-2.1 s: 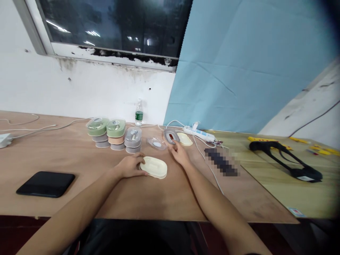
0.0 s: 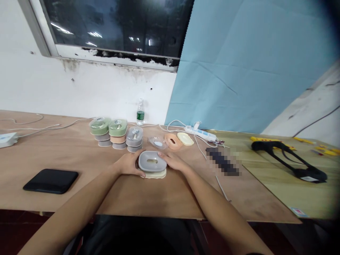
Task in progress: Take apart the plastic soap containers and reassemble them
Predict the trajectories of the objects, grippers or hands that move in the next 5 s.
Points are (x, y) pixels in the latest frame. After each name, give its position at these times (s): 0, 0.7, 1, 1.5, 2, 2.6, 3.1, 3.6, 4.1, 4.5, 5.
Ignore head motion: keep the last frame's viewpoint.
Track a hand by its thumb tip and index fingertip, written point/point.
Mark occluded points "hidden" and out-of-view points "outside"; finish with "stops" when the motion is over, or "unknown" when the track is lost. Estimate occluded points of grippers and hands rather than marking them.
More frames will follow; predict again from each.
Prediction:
gray soap dish body: (152, 161) (153, 161) (153, 162) (154, 165) (153, 162) (152, 161) (153, 162) (153, 165) (154, 164) (146, 146) (134, 137)
clear plastic lid: (157, 142) (157, 142) (157, 142) (157, 142) (157, 142) (161, 143) (153, 156) (154, 160) (154, 160) (148, 142) (135, 133)
left hand: (145, 176)/(146, 149) (146, 173)/(146, 149) (146, 174)/(146, 149) (147, 177)/(149, 154) (147, 174)/(148, 153) (146, 173)/(146, 150) (147, 168)/(143, 142) (145, 173)/(146, 152) (145, 176)/(147, 151) (143, 158)/(137, 137) (139, 146)/(124, 130)
right hand: (160, 154)/(164, 163) (160, 154)/(166, 163) (161, 154)/(164, 162) (161, 158)/(167, 163) (165, 150)/(165, 143) (168, 146)/(170, 143) (164, 147)/(163, 152) (159, 153)/(158, 156) (160, 153)/(160, 157) (164, 148)/(162, 152) (160, 153)/(160, 155)

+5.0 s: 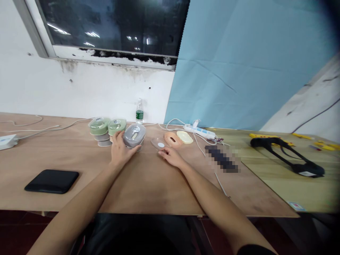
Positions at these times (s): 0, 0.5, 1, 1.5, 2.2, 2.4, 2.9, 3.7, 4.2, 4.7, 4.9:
cream soap dish base: (185, 137) (185, 137) (185, 137) (185, 137) (183, 137) (185, 139) (187, 128) (150, 152) (153, 165) (149, 166) (149, 166)
left hand: (139, 145)/(124, 130) (139, 143)/(127, 130) (136, 140)/(127, 130) (134, 139)/(128, 130) (143, 155)/(143, 152) (142, 154)/(141, 152) (141, 154)/(141, 151) (141, 154)/(141, 149) (144, 162)/(147, 158) (139, 160)/(145, 157) (140, 160)/(144, 157)
right hand: (160, 152)/(160, 154) (160, 152)/(159, 154) (174, 140)/(173, 142) (180, 141)/(180, 140) (186, 147)/(185, 143) (184, 147)/(185, 144) (186, 139)/(188, 138) (161, 152)/(161, 148) (159, 155)/(159, 154) (172, 144)/(172, 141) (172, 146)/(172, 142)

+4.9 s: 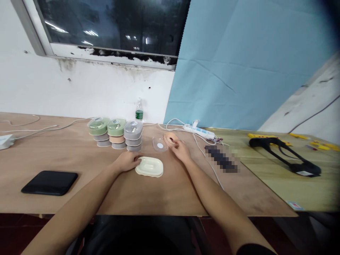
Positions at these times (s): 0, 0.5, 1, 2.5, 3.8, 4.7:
peach soap dish body: (171, 140) (170, 132) (153, 153) (149, 164) (149, 166) (150, 168)
clear plastic lid: (159, 144) (159, 144) (159, 144) (159, 144) (150, 158) (150, 163)
left hand: (140, 160)/(144, 157) (141, 158)/(142, 148) (143, 159)/(139, 139) (142, 158)/(143, 151) (141, 153)/(136, 159) (143, 160)/(134, 166)
right hand: (172, 146)/(172, 142) (171, 143)/(176, 140) (164, 150)/(163, 148) (162, 151)/(164, 150) (159, 155)/(165, 159) (156, 159)/(165, 165)

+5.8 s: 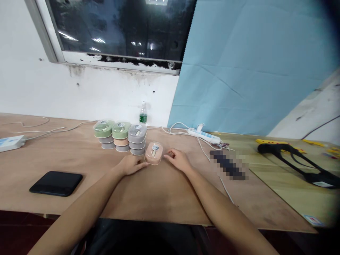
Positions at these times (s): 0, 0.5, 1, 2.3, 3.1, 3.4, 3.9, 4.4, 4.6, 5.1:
left hand: (147, 164)/(140, 167) (146, 164)/(147, 158) (146, 164)/(146, 160) stops
right hand: (165, 156)/(167, 154) (162, 159)/(161, 148) (159, 160)/(161, 144) (162, 162)/(161, 154) (162, 162)/(161, 154) (162, 162)/(161, 154) (162, 162)/(161, 155) (162, 163)/(160, 155) (162, 162)/(161, 155) (160, 159)/(163, 144)

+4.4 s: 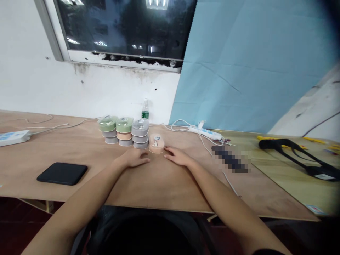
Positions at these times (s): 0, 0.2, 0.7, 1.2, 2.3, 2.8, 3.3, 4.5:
clear plastic lid: (156, 141) (156, 141) (156, 141) (158, 142) (175, 139) (176, 133) stops
left hand: (149, 160)/(148, 154) (150, 160)/(148, 155) (149, 161)/(148, 155) (149, 160)/(148, 155) (149, 160)/(149, 154) (152, 156)/(153, 149) (163, 160)/(165, 154) (164, 154)/(156, 133)
right hand: (165, 156)/(163, 149) (165, 156)/(163, 149) (163, 152)/(166, 138) (161, 154)/(160, 142) (177, 140)/(180, 138) (168, 145)/(169, 139) (167, 147)/(165, 140) (164, 158)/(163, 152)

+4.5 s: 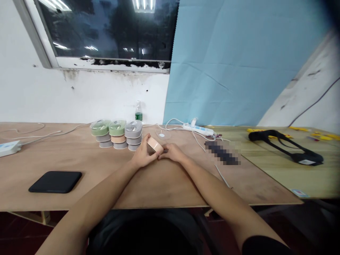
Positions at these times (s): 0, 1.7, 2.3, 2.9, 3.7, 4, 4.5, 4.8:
cream soap dish base: hidden (163, 154) (164, 154) (163, 152) (171, 131) (182, 137) stops
peach soap dish body: (155, 146) (179, 136) (172, 134) (169, 135) stops
left hand: (158, 154)/(149, 134) (158, 161)/(161, 154) (159, 161)/(161, 154) (160, 159)/(160, 153) (152, 142)/(150, 138) (154, 146)/(156, 149) (150, 140)/(153, 143) (157, 142)/(157, 141)
right hand: (159, 158)/(157, 153) (183, 136)/(183, 138) (175, 143)/(175, 136) (172, 142)/(176, 131) (180, 135)/(179, 131) (190, 139)/(188, 139) (182, 139)/(183, 140) (177, 141)/(181, 141)

